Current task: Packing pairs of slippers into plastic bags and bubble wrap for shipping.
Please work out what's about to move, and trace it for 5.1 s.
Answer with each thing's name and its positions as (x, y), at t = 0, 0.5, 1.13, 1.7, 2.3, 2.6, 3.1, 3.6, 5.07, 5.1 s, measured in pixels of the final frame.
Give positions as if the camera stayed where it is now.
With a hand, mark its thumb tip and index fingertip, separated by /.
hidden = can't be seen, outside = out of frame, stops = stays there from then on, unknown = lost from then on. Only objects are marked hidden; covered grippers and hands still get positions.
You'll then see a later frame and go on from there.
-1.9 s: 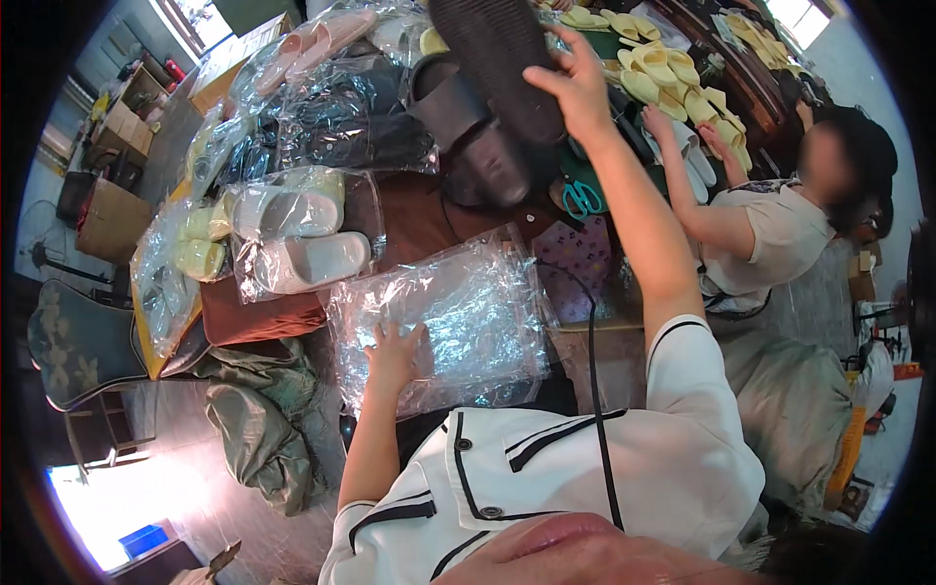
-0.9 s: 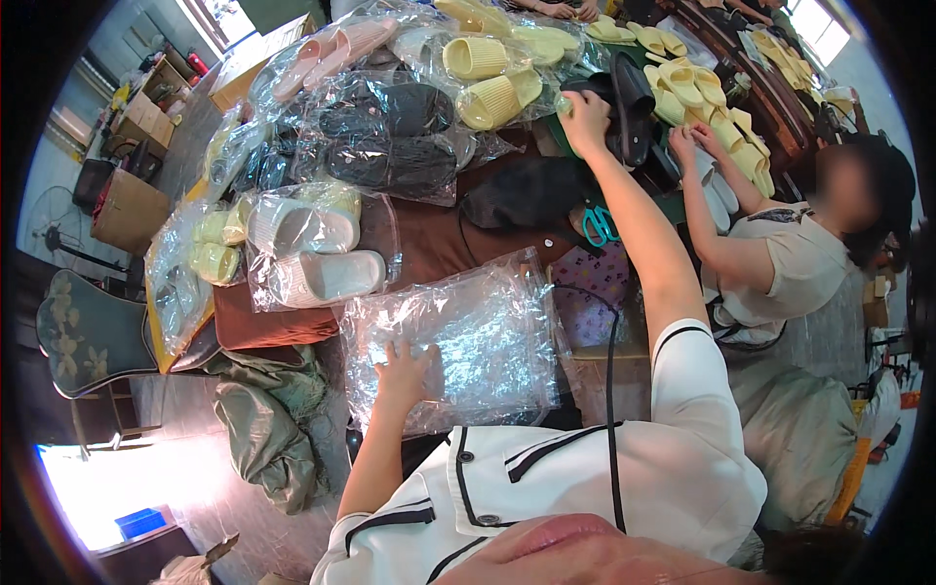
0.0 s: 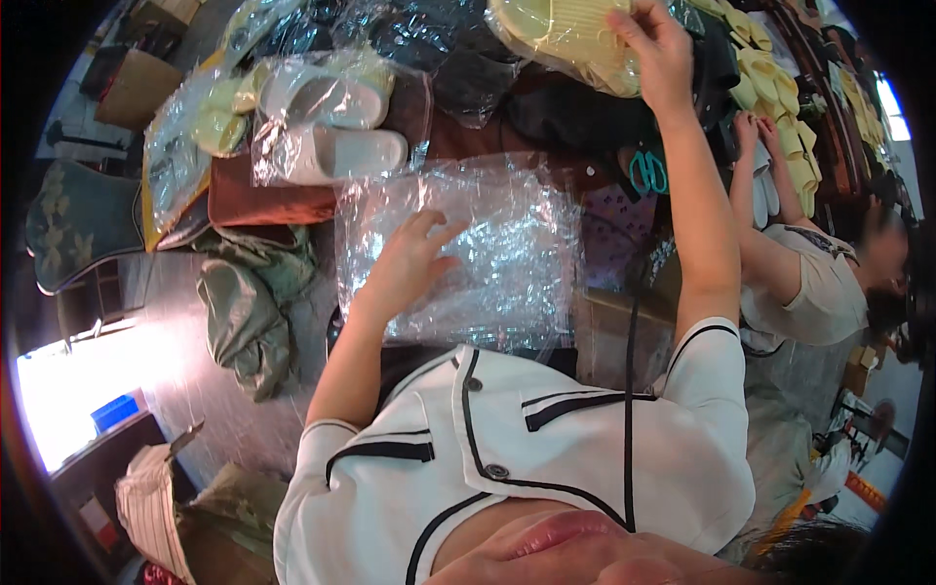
pair of yellow slippers: (570, 37) (455, 269) (459, 267) (457, 273) (536, 244) (619, 211) (704, 30) (646, 41) hidden hidden
clear plastic bag: (570, 41) (458, 267) (460, 264) (457, 270) (452, 226) (452, 219) (431, 225) (428, 221) (461, 254) (461, 254)
left hand: (452, 263)/(464, 223) (343, 227)/(363, 218) (389, 242)/(388, 244) (390, 246)/(381, 247) (354, 239)/(355, 250) (340, 240)/(340, 249) (325, 228)/(318, 232) (336, 215)/(326, 220) (381, 233)/(382, 198) (406, 233)/(410, 196)
right hand: (616, 18)/(622, 17) (452, 320)/(447, 302) (544, 247)/(527, 211) (526, 279)/(503, 239) (594, 236)/(583, 217) (683, 226)/(674, 206) (736, 69)/(732, 62) (507, 176)/(515, 127) unknown

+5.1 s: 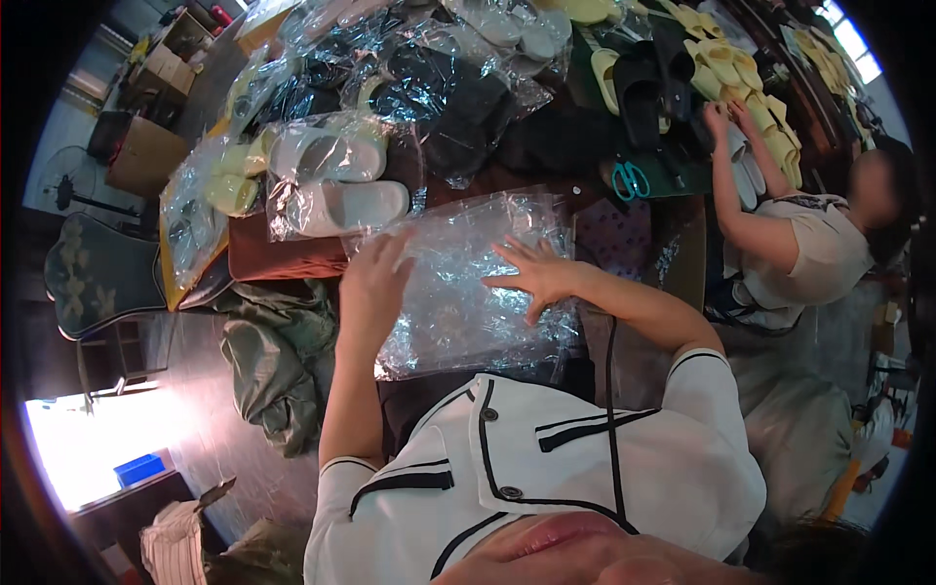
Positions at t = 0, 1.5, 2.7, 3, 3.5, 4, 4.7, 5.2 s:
pair of black slippers: (459, 111) (451, 95) (423, 212) (442, 247) (518, 232) (609, 162) hidden hidden
clear plastic bag: (459, 111) (452, 96) (423, 204) (442, 235) (453, 260) (447, 265) (452, 268) (457, 287)
left hand: (409, 265)/(408, 230) (446, 272)/(445, 241) (338, 251)/(357, 235) (358, 255)/(379, 248) (356, 266)/(360, 245) (344, 282)/(343, 262) (343, 280)/(330, 251) (455, 318)/(441, 271)

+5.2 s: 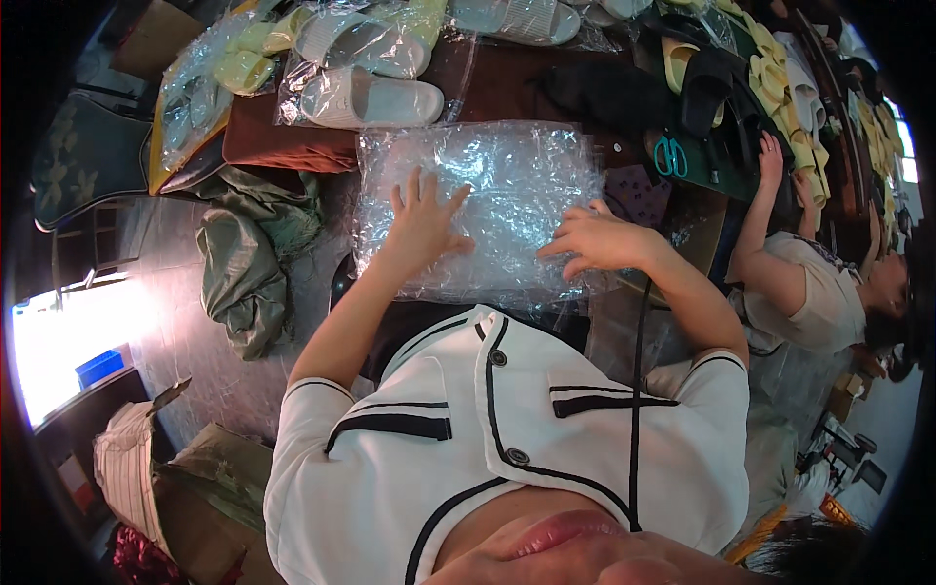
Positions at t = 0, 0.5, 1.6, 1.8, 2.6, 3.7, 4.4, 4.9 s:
pair of white slippers: (367, 72) (367, 72) (367, 72) (354, 73) (402, 4) (615, 198) (760, 117) (748, 85)
clear plastic bag: (374, 72) (374, 72) (374, 72) (360, 74) (438, 13) (476, 192) (475, 201) (485, 210)
left hand: (467, 241)/(466, 188) (470, 251)/(464, 203) (491, 175)/(495, 169) (490, 177)/(495, 173) (452, 172)/(459, 148) (355, 173)/(361, 184) (363, 175)/(362, 180) (406, 192)/(393, 133)
right hand: (569, 279)/(542, 254) (569, 266)/(513, 211) (443, 81)/(435, 53) (419, 103)/(410, 60) (513, 37)/(519, 1) (675, 234)/(674, 202) (737, 155)/(753, 154) (722, 96)/(737, 105)

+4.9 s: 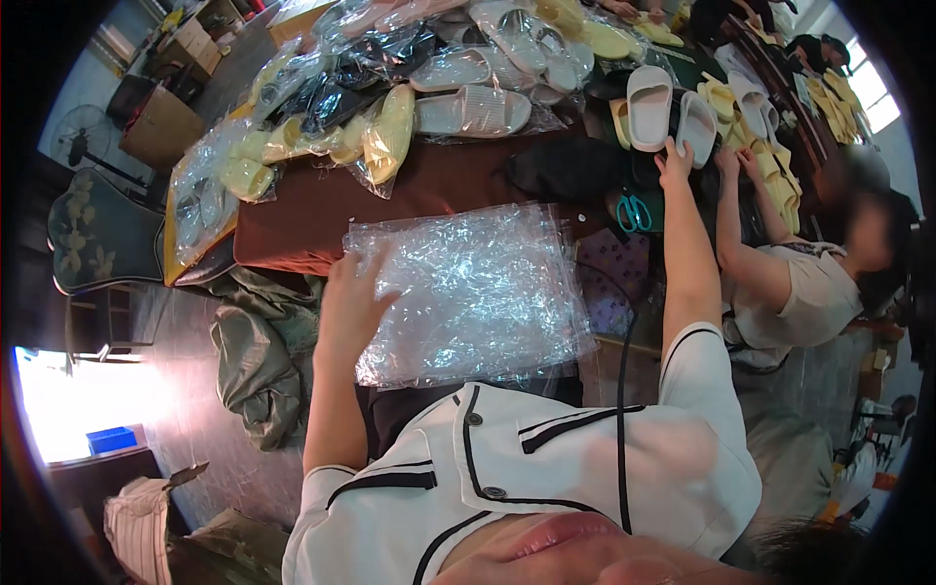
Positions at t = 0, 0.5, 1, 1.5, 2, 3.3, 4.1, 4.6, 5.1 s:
pair of white slippers: (670, 117) (644, 121) (644, 121) (644, 121) (644, 121) (644, 121) (644, 121) (644, 121) hidden
pair of white slippers: (469, 92) (469, 92) (475, 94) (514, 89) (487, 232) (487, 232) (482, 227) (483, 153) (546, 81)
clear plastic bag: (475, 95) (475, 95) (478, 96) (512, 83) (483, 108) (463, 304) stops
left hand: (391, 290)/(373, 241) (448, 360)/(458, 312) (445, 353)/(456, 302) (419, 325)/(419, 266) (361, 231)/(255, 166) (379, 331)/(353, 310) (431, 372)/(452, 305) stops
right hand: (664, 135)/(681, 138) (552, 120)/(568, 112) (517, 113)/(527, 112) (557, 49)/(563, 37) (511, 18)/outside (552, 246)/(530, 222) (439, 217)/(441, 195) (491, 96)/(489, 69) (593, 47)/(609, 38)

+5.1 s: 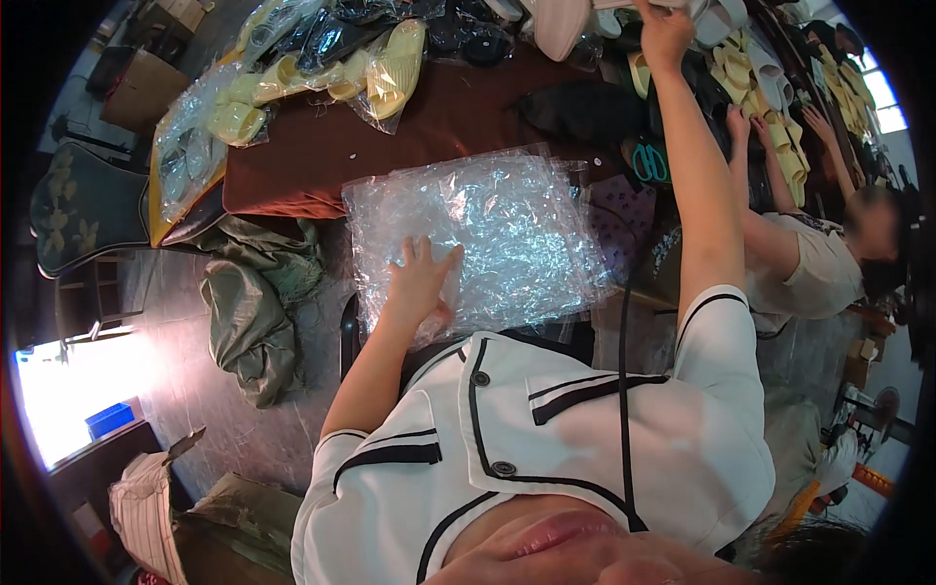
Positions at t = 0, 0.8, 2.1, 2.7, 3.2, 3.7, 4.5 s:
pair of white slippers: (578, 20) (704, 95) (686, 88) (686, 88) (686, 88) (686, 88) hidden
pair of white slippers: (574, 14) (574, 14) (533, 6) (496, 219) (496, 216) (500, 214) (626, 63)
clear plastic bag with white label: hidden (579, 2) (532, 9) (472, 224) (475, 225) (473, 227) (479, 222)
left hand: (438, 313)/(458, 249) (453, 276)/(471, 214) (482, 276)/(489, 235) (381, 232)/(373, 217) (391, 245)/(380, 206) (394, 247)/(389, 206) (362, 274)/(364, 238)
right hand: outside (685, 83)/(681, 75) (608, 2)/outside (571, 290)/(557, 293) (557, 230)/(534, 221) (511, 222)/(495, 210) (647, 61)/(649, 48)

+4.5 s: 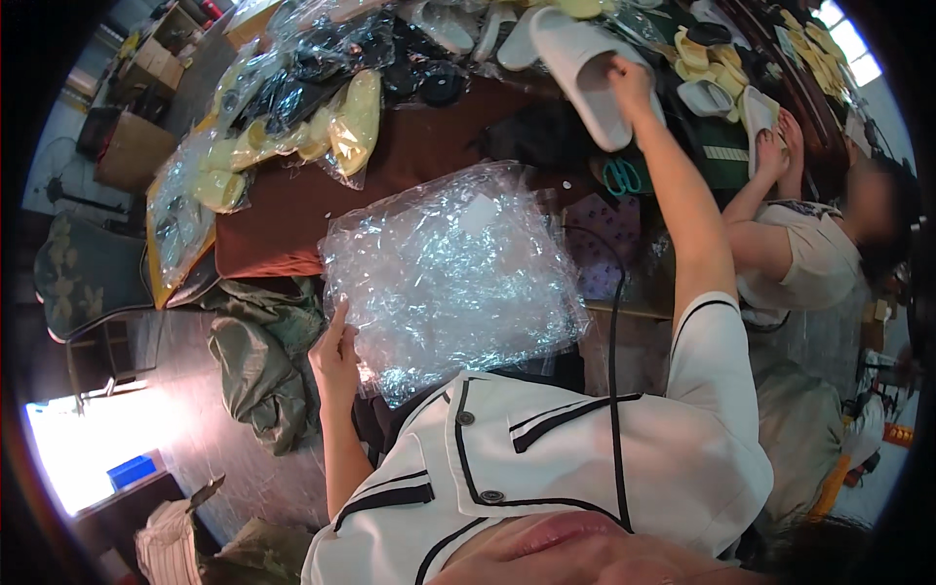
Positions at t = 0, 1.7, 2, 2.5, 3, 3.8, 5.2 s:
pair of white slippers: (588, 76) (613, 80) stops
pair of yellow slippers in clear bag: (350, 124) (350, 124) (350, 124) (350, 124) (343, 151) (447, 286) (468, 280)
left hand: (346, 332)/(343, 299) (408, 267)/(396, 233) (453, 306)/(453, 276) (454, 304)/(452, 282) (452, 302)/(450, 280) (374, 263)/(401, 250) (384, 270)/(406, 262)
right hand: (609, 70)/(609, 56) (516, 323)/(460, 293) (503, 302)/(454, 281) (394, 139)/(355, 111) (383, 154)/(369, 144) (506, 353)/(487, 323) (487, 295)/(478, 290)

